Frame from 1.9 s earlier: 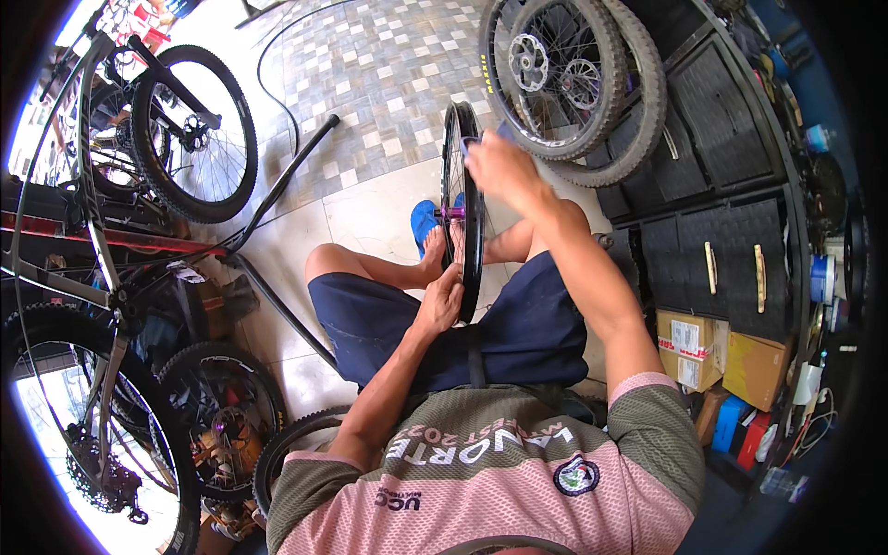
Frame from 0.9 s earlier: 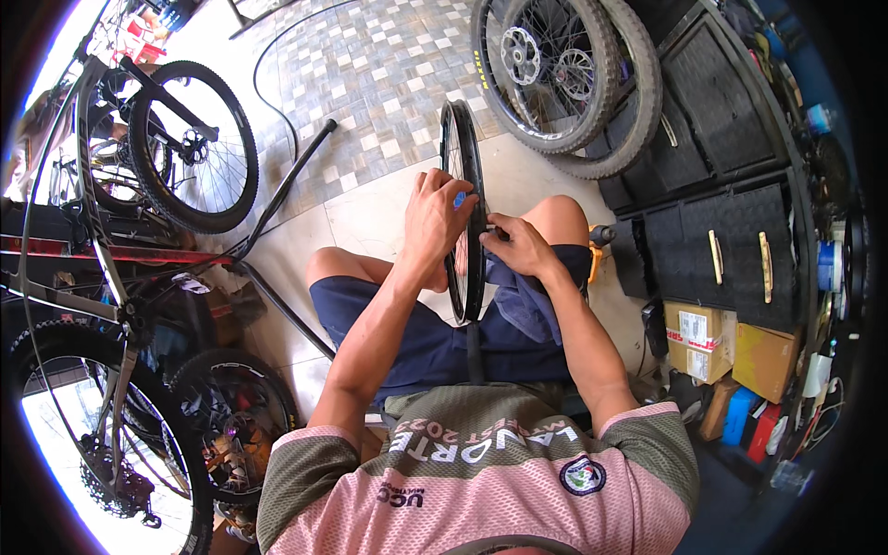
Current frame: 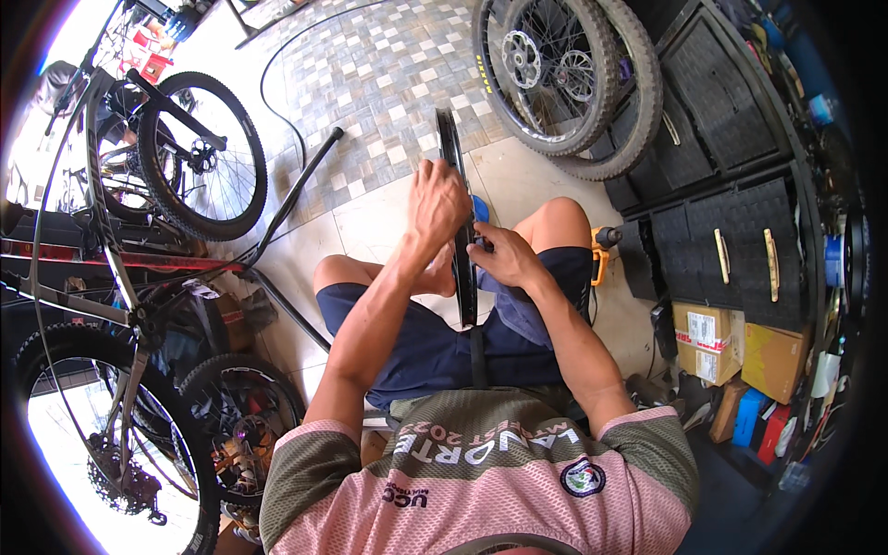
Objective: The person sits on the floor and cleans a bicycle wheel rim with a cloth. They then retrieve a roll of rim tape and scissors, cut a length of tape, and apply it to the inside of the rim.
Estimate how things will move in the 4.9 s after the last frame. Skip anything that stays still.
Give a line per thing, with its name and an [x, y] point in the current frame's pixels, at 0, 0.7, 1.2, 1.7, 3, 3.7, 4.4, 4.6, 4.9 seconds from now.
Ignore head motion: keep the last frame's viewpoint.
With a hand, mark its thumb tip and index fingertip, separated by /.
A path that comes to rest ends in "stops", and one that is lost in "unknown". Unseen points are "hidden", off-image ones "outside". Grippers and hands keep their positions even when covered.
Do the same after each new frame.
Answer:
left hand: [454, 186]/[450, 184] [443, 170]/[443, 160] [385, 145]/[380, 152] [377, 180]/[360, 144] [350, 163]/[353, 160] [442, 183]/[443, 174] [439, 184]/[437, 178] [361, 164]/[358, 175] [341, 219]/[332, 203]

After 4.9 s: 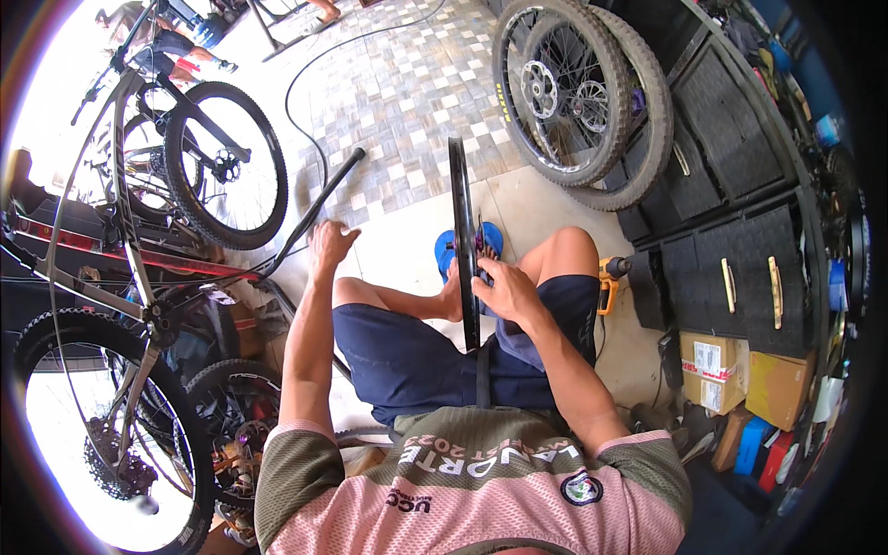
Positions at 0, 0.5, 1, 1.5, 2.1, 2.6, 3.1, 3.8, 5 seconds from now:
blue-grey cloth: [516, 339] [516, 339] [531, 275] [477, 283] [476, 247] [456, 167] [477, 334] [472, 152] [481, 137]
small black-handled pick tool: [483, 276] [468, 282] [557, 227] hidden hidden hidden hidden [451, 93] [469, 99]
left hand: [354, 241]/[345, 224] [408, 141]/[443, 154] [446, 231]/[473, 256] [446, 213]/[467, 241] [459, 244]/[474, 254] [452, 253]/[466, 264] [437, 157]/[466, 175] [451, 228]/[474, 232] [486, 286]/[497, 279]
right hand: [474, 281]/[480, 267] [457, 293]/[463, 267] [542, 227]/[540, 220] [477, 311]/[472, 284] [467, 211]/[466, 201] [450, 166]/[452, 161] [459, 367]/[457, 355] [453, 119]/[460, 113] [470, 113]/[478, 112]

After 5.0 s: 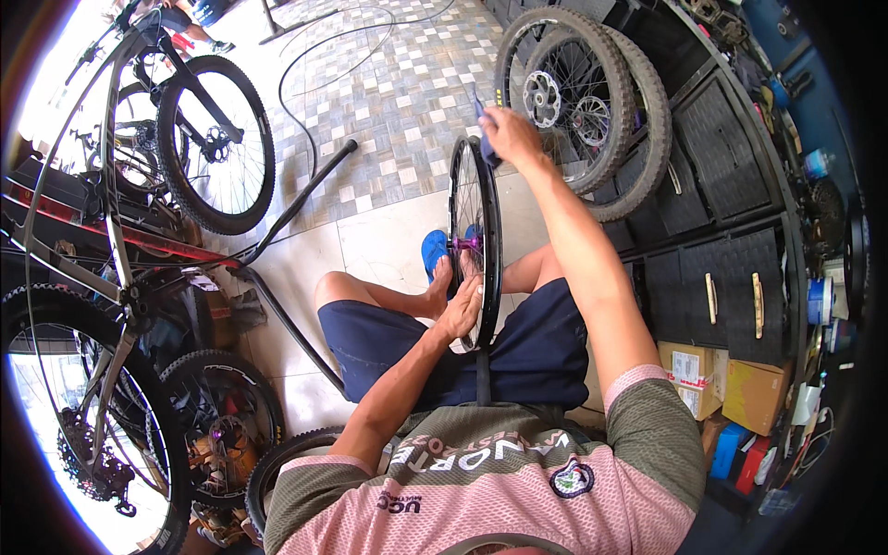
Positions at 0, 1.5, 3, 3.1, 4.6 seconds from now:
black bicycle wheel with purple hub: [475, 244] [466, 244] [450, 249] [454, 251] [467, 246]
blue-grey cloth: [488, 140] [468, 144] [443, 168] [451, 176] [473, 188]
left hand: [479, 287]/[490, 281] [453, 252]/[465, 242] [442, 258]/[456, 263] [442, 257]/[457, 262] [435, 251]/[450, 252]
right hand: [477, 117]/[484, 116] [450, 151]/[456, 148] [440, 173]/[452, 175] [445, 190]/[454, 186] [463, 213]/[471, 194]

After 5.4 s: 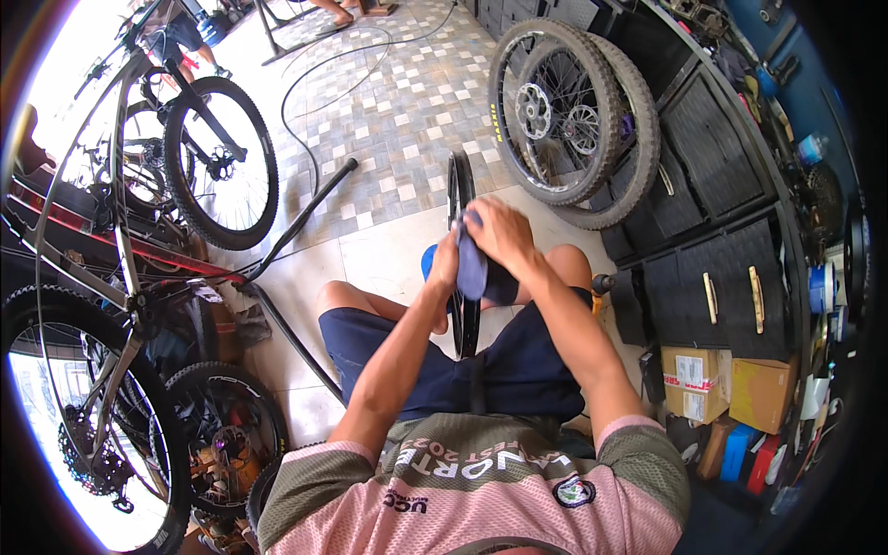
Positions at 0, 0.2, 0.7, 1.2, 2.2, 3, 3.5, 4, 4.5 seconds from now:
blue-grey cloth: [479, 266] [470, 186] [471, 205] [456, 357] [458, 237] [459, 224] [453, 197] [447, 352] [462, 202]
left hand: [448, 223]/[472, 231] [449, 263]/[475, 267] [423, 251]/[444, 250] [445, 178]/[474, 196] [420, 226]/[439, 225] [449, 269]/[463, 268] [436, 275]/[450, 285] [441, 178]/[469, 197] [444, 265]/[472, 277]
right hand: [464, 220]/[469, 211] [459, 137]/[466, 131] [456, 236]/[462, 217] [463, 349]/[466, 337] [462, 278]/[465, 250] [452, 188]/[465, 177] [450, 216]/[462, 202] [456, 360]/[464, 341] [449, 169]/[461, 156]

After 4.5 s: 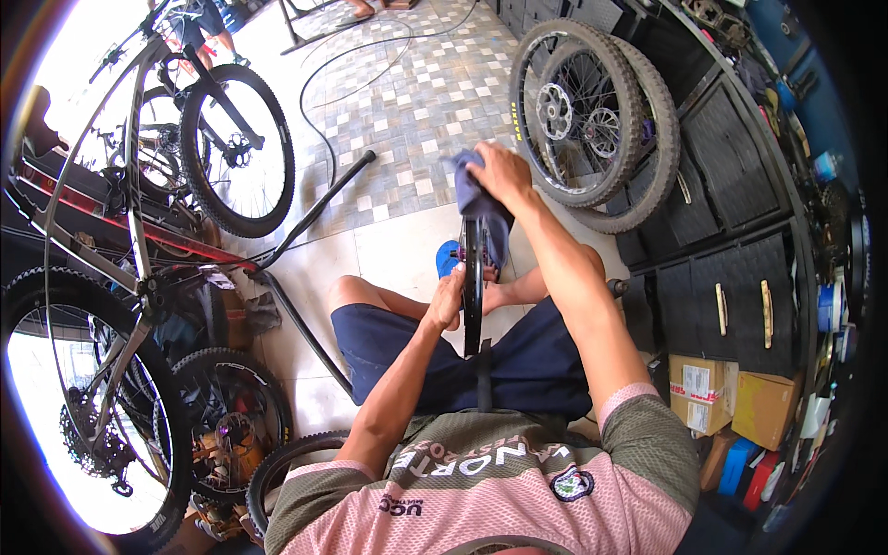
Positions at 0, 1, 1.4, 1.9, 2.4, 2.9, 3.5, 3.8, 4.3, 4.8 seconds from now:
blue-grey cloth: [480, 198] [470, 339] [487, 267] [491, 127] [478, 285] [481, 293] [482, 169] [464, 288] [472, 342] [475, 193]
left hand: [460, 261]/[487, 275] [456, 159]/[480, 177] [465, 231]/[476, 244] [468, 291]/[487, 296] [451, 178]/[468, 183] [466, 226]/[480, 235] [455, 265]/[477, 270] [444, 199]/[459, 215] [481, 193]/[494, 215] [473, 261]/[483, 261]
right hand: [469, 165]/[480, 153] [461, 364]/[471, 351] [478, 237]/[488, 222] [487, 139]/[501, 132] [467, 329]/[473, 304] [472, 270]/[485, 249] [478, 188]/[495, 185] [461, 334]/[463, 312] [477, 345]/[487, 328] [472, 152]/[486, 141]

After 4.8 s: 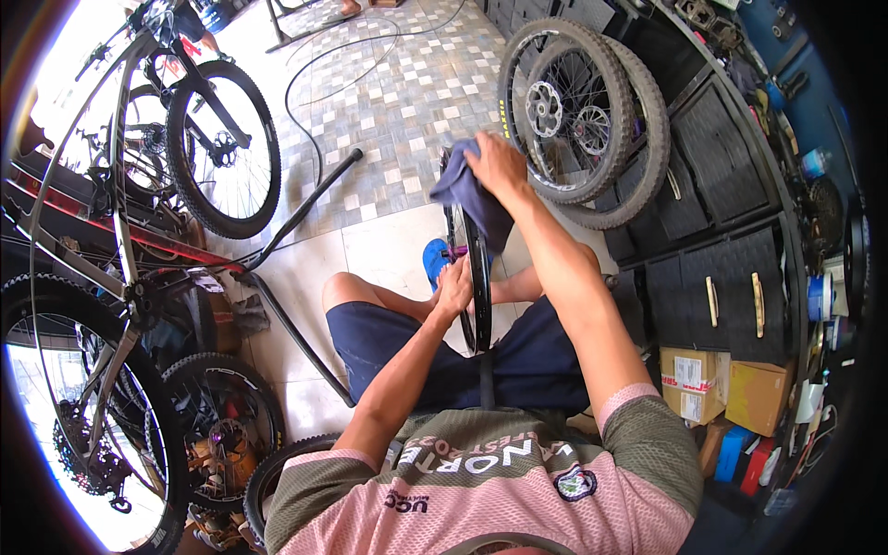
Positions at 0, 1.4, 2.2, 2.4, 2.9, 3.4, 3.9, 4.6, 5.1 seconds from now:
blue-grey cloth: [470, 191] [502, 267] [476, 260] [484, 349] [483, 98] [479, 285] [483, 271] [474, 234] [481, 328]
left hand: [467, 259]/[477, 260] [466, 237]/[477, 240] [459, 283]/[470, 285] [467, 286]/[479, 281] [474, 280]/[481, 285] [454, 178]/[473, 185] [459, 246]/[467, 249] [431, 229]/[450, 232] [472, 190]/[487, 206]
right hand: [468, 151]/[482, 140] [481, 231]/[487, 215] [474, 305]/[479, 286] [486, 351]/[498, 336] [474, 122]/[489, 111] [472, 332]/[482, 314] [476, 240]/[481, 219] [468, 279]/[478, 243] [485, 324]/[498, 307]

